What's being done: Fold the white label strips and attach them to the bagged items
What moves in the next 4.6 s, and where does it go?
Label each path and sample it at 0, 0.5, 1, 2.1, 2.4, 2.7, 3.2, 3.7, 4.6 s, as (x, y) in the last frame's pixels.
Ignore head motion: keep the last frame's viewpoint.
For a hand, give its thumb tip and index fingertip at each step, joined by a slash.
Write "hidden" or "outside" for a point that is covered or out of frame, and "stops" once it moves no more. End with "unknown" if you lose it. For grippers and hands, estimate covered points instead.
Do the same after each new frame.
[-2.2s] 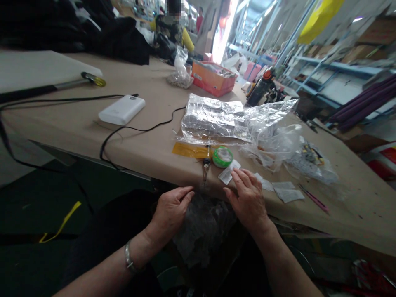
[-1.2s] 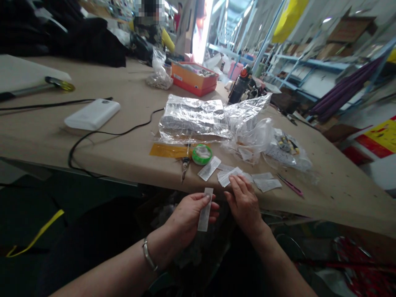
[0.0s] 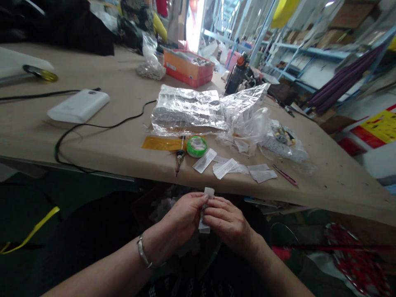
white label strips: (206, 210) (206, 214) (205, 214) (200, 223) (200, 229) (195, 222) (189, 220) (180, 210) (173, 188)
left hand: (213, 199)/(214, 200) (212, 202)/(214, 203) (213, 201)/(216, 203) (210, 207)/(213, 215) (213, 215)/(215, 218) (205, 208)/(207, 216) (202, 207)/(203, 212) (190, 200)/(191, 209) (171, 183)/(177, 186)
right hand: (210, 224)/(201, 223) (262, 190)/(261, 179) (229, 211)/(223, 205) (209, 213)/(205, 196) (206, 218)/(202, 212) (205, 209)/(203, 191) (199, 209)/(197, 190) (187, 195)/(189, 199) (177, 182)/(177, 185)

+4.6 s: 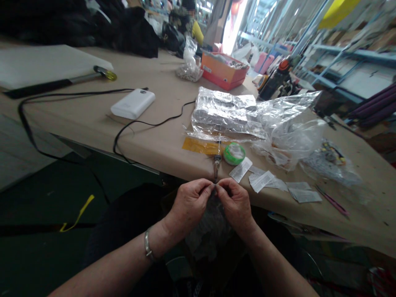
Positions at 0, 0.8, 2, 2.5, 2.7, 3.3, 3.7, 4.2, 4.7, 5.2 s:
pink-handled thread snips: (333, 202) (333, 202) (333, 202) (333, 202) (333, 202) (326, 195) (366, 195) (239, 187) (223, 185) (226, 190)

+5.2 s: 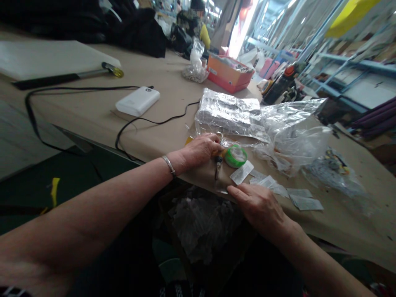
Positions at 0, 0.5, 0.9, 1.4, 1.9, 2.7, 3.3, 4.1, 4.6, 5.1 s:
pink-handled thread snips: (225, 192) (220, 196) (216, 195) (220, 195) (219, 195) (213, 194) (211, 196) (213, 209) (217, 192) (213, 190)
right hand: (238, 196)/(229, 193) (230, 200)/(222, 195) (225, 202)/(217, 196) (221, 203)/(216, 204) (219, 200)/(214, 202) (213, 195)/(209, 200) (211, 195)/(208, 196) (216, 207)/(211, 207) (213, 194)/(207, 194) (209, 190)/(203, 192)

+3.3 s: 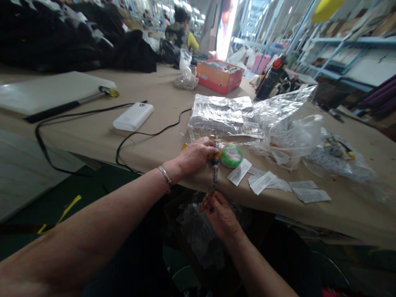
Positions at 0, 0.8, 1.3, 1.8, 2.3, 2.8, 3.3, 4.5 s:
pink-handled thread snips: (210, 199) (212, 212) (216, 195) (213, 192) (225, 187) (231, 187) (237, 187) (351, 197)
right hand: (211, 198)/(208, 199) (216, 209)/(212, 210) (213, 196)/(208, 197) (209, 193)/(203, 195) (233, 195)/(227, 196) (228, 193)/(226, 202) (247, 193)/(240, 194) (241, 166)/(237, 155)

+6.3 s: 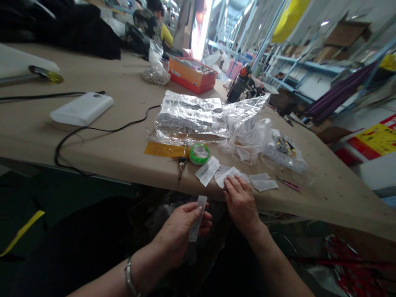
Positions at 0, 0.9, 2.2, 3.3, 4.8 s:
white label strips: (197, 219) (199, 225) (196, 228) (192, 226) (188, 237)
left hand: (207, 207)/(207, 207) (205, 214)/(206, 213) (204, 215)/(204, 217) (199, 213)/(199, 214) (203, 225)/(201, 233)
right hand: (227, 193)/(223, 181) (205, 236)/(198, 237) (267, 203)/(265, 199) (199, 237)/(191, 237) (197, 221)/(191, 206)

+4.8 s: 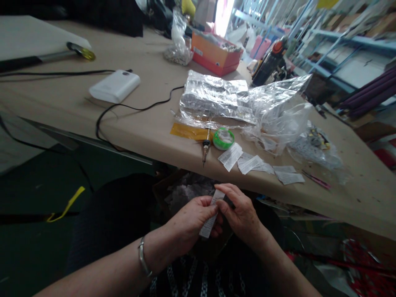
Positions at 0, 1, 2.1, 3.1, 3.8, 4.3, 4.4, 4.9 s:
white label strips: (212, 214) (202, 182) (202, 172) hidden hidden hidden hidden hidden
white label strips: hidden hidden hidden (233, 165) (216, 198) (225, 199) (222, 199) (222, 200)
left hand: (227, 205)/(224, 212) (201, 180)/(205, 180) (199, 167)/(201, 173) (212, 185)/(215, 188) (226, 188)/(225, 190) (234, 189)/(235, 189) (232, 190)/(233, 190) (231, 192)/(232, 193)
right hand: (220, 202)/(215, 187) (205, 179)/(206, 183) (206, 170)/(205, 173) (234, 178)/(227, 175) (251, 177)/(246, 169) (231, 209)/(223, 205) (226, 212)/(218, 209) (224, 212)/(216, 210)

